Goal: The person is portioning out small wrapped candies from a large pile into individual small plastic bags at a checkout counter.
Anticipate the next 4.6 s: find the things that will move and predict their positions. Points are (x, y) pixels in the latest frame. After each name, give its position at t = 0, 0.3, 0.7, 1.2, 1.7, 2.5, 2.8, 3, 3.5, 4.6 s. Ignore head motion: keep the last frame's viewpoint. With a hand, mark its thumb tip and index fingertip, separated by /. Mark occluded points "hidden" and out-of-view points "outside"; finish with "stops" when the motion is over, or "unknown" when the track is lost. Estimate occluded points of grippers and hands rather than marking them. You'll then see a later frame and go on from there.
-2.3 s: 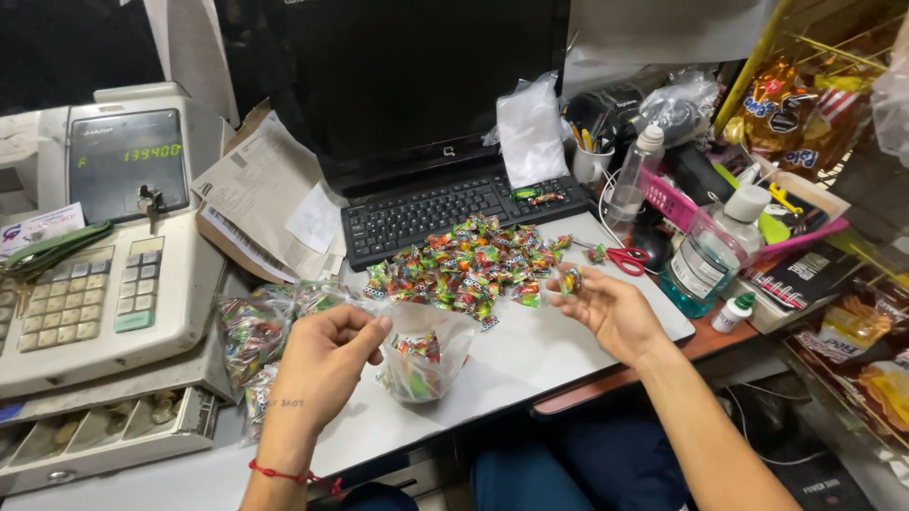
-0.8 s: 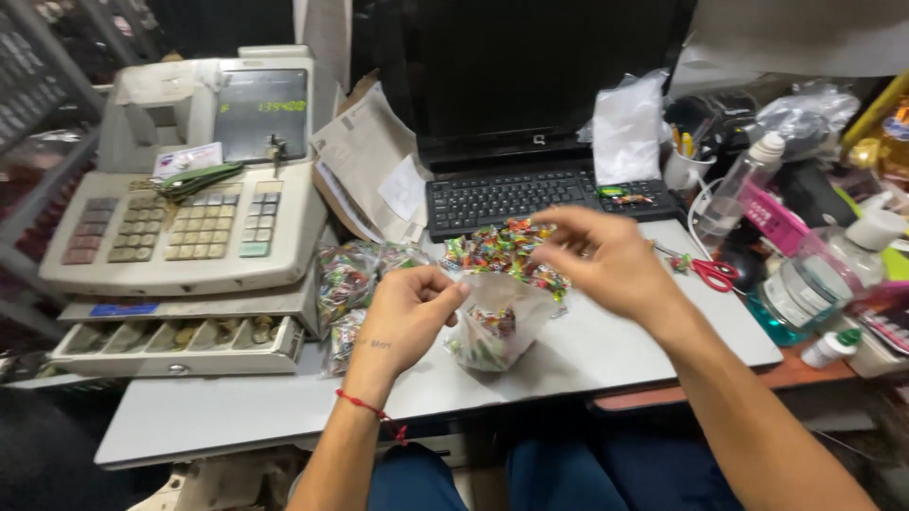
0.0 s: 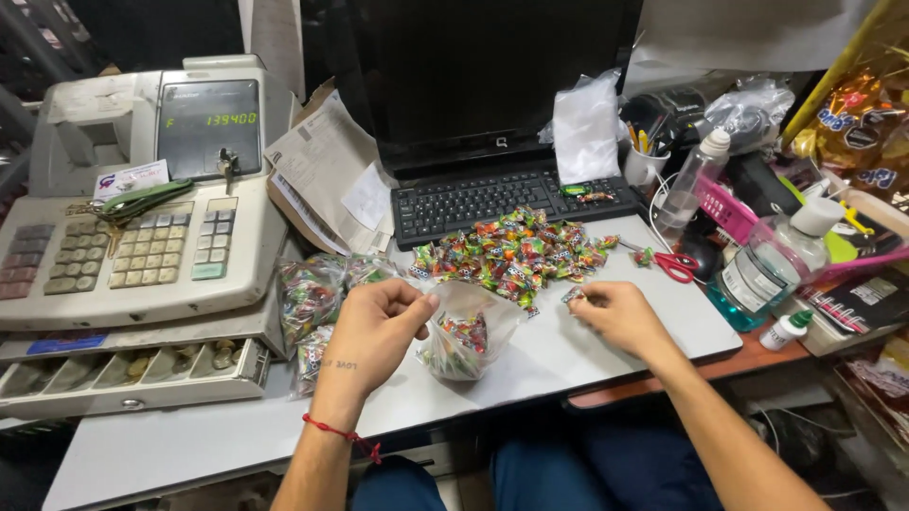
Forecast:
small wrapped candy: (574, 297) (606, 289) (603, 285) (484, 293) hidden hidden hidden hidden hidden hidden
small wrapped candy: hidden hidden hidden hidden hidden (598, 305) (587, 297) (531, 301) hidden hidden
right hand: (574, 307)/(572, 303) (616, 286)/(599, 282) (617, 286)/(610, 272) (500, 297)/(493, 284) (528, 295)/(527, 280) (610, 306)/(597, 295) (600, 304)/(594, 282) (541, 309)/(538, 271) (542, 275)/(533, 247) (628, 289)/(617, 280)

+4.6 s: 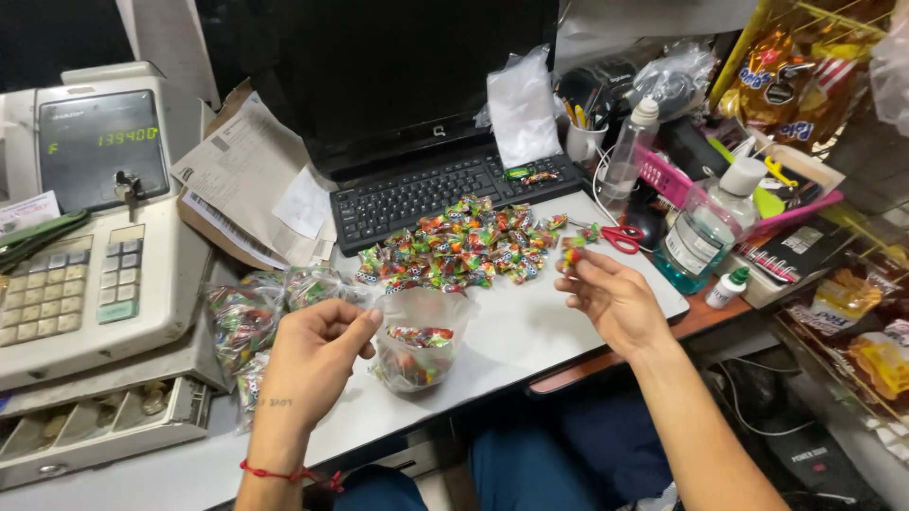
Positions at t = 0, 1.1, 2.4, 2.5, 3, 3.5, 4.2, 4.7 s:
clear plastic bag of candies: (418, 342) (421, 346) (418, 344) (419, 347) (419, 349) (416, 352) (431, 334) (473, 201)
small wrapped candy: (570, 257) (442, 306) hidden hidden hidden hidden hidden hidden
small wrapped candy: hidden hidden (597, 240) (616, 237) (638, 237) (441, 310) hidden hidden
left hand: (375, 312)/(372, 341) (387, 319)/(391, 330) (379, 313)/(380, 341) (379, 313)/(377, 341) (385, 319)/(383, 350) (378, 329)/(381, 338) (385, 332)/(373, 322) (425, 233)/(419, 255)
right hand: (579, 266)/(568, 257) (457, 310)/(446, 300) (610, 248)/(611, 248) (628, 242)/(626, 241) (644, 243)/(647, 241) (454, 305)/(440, 298) (470, 307)/(464, 302) (551, 207)/(546, 198)

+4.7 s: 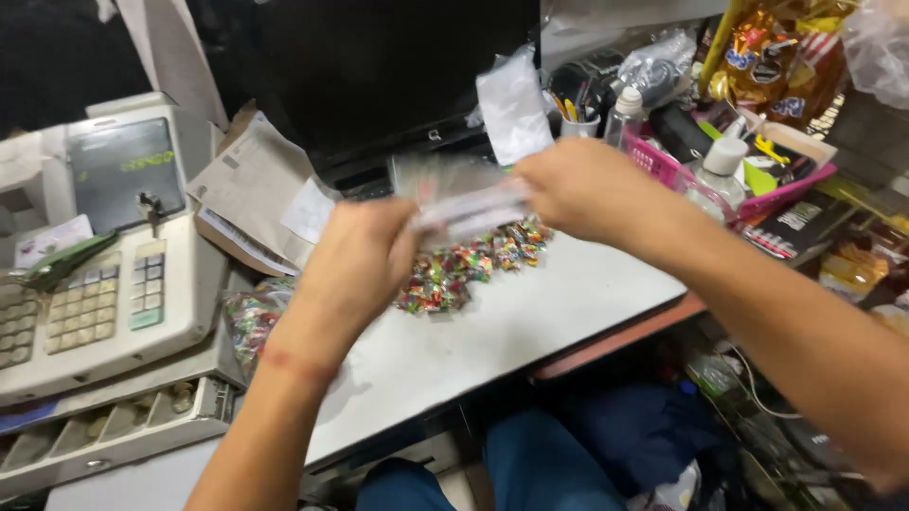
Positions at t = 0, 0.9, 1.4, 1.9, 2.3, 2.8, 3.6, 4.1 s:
clear plastic bag of candies: (457, 196) (490, 206) (509, 305) (493, 295) (486, 299) (480, 302) (479, 311) (482, 314)
left hand: (412, 227)/(409, 249) (448, 256)/(454, 281) (476, 276)/(482, 286) (486, 290)/(483, 315) (473, 285)/(476, 294) (472, 284)/(472, 300) (448, 283)/(458, 278) (453, 284)/(443, 267)
right hand: (534, 197)/(529, 190) (529, 244)/(528, 270) (514, 256)/(501, 283) (496, 262)/(486, 285) (498, 262)/(487, 287) (480, 267)/(470, 294) (504, 259)/(497, 277) (511, 262)/(497, 274)

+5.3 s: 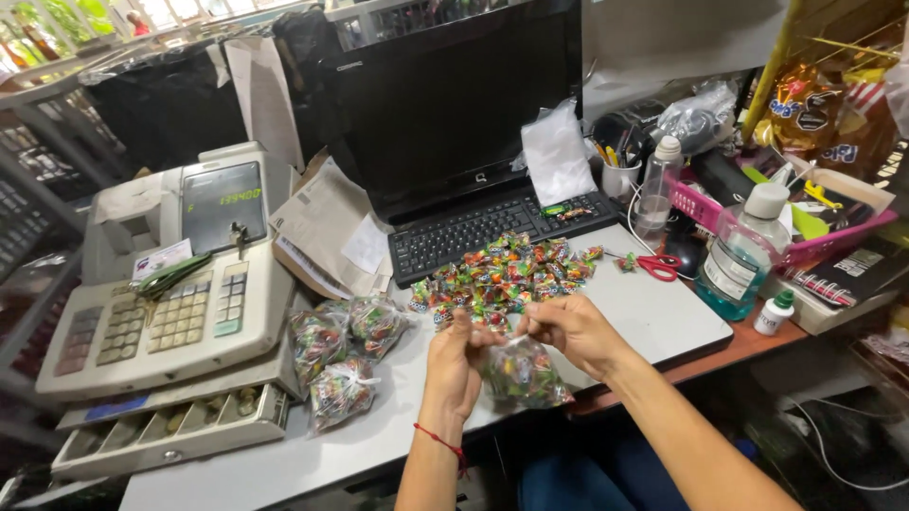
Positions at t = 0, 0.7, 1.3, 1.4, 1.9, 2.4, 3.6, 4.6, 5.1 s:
clear plastic bag of candies: (521, 372) (522, 351) (514, 360) (513, 366) (515, 372) (513, 367) (505, 360) (479, 315) (480, 315)
left hand: (456, 307)/(474, 342) (487, 325)/(482, 328) (483, 324)/(472, 349) (479, 314)/(475, 338) (489, 341)/(486, 334) (497, 337)/(495, 323) (502, 331)/(496, 297) (470, 287)/(468, 260) (477, 284)/(473, 284)
right hand: (526, 307)/(527, 329) (532, 317)/(540, 312) (532, 316)/(542, 336) (528, 313)/(519, 325) (526, 335)/(529, 312) (511, 328)/(507, 312) (514, 327)/(503, 274) (483, 286)/(474, 244) (483, 290)/(468, 254)

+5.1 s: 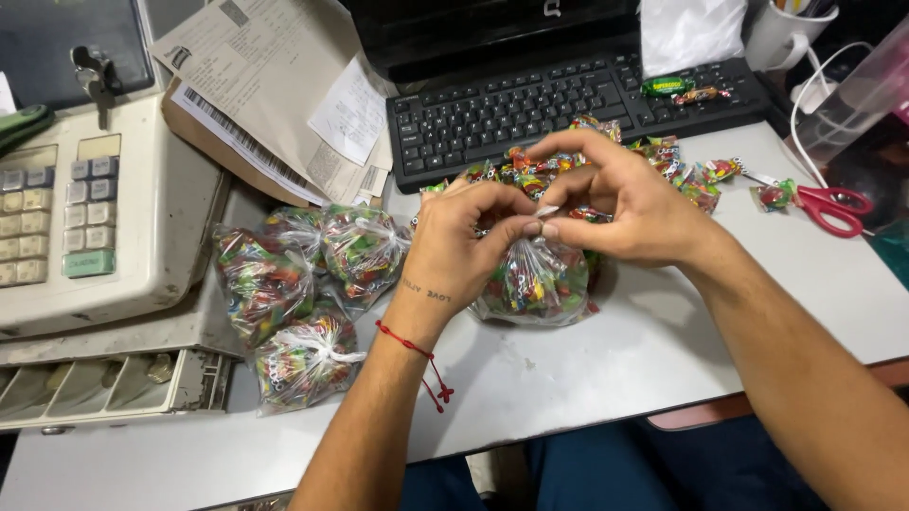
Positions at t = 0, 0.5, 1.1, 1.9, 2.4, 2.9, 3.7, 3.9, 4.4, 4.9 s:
clear plastic bag of candies: (537, 275) (534, 281) (532, 273) (530, 273) (528, 269) (528, 244) (532, 257) (531, 263) (533, 270) (533, 274)
left hand: (540, 222)/(531, 219) (543, 219)/(534, 217) (532, 211)/(524, 212) (529, 205)/(523, 217) (523, 204)/(525, 212) (490, 200)/(492, 219) (494, 213)/(501, 218) (495, 218)/(521, 219) (508, 246)/(520, 231) (515, 240)/(516, 227)
right hand: (546, 231)/(530, 161) (544, 204)/(526, 202) (537, 225)/(529, 218) (527, 221)/(525, 200) (538, 219)/(541, 217) (573, 201)/(581, 208) (578, 202)/(582, 207) (569, 213)/(576, 212) (573, 215)/(583, 231) (588, 240)/(586, 260)

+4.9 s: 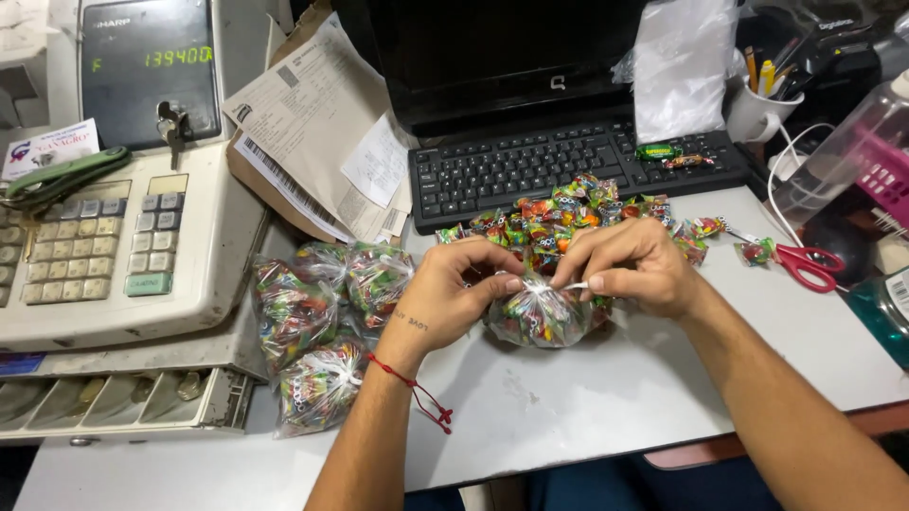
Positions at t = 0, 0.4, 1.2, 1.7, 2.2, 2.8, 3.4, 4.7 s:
left hand: (522, 281)/(524, 270) (524, 283)/(526, 270) (525, 297)/(526, 282) (523, 287)/(519, 284) (520, 276)/(504, 263) (536, 272)/(519, 248) (537, 274)/(541, 253) (532, 269)/(509, 257)
right hand: (588, 284)/(586, 302) (584, 289)/(578, 304) (582, 289)/(573, 303) (580, 287)/(568, 300) (555, 272)/(542, 267) (542, 274)/(536, 259) (547, 272)/(544, 273) (528, 295)/(531, 284)

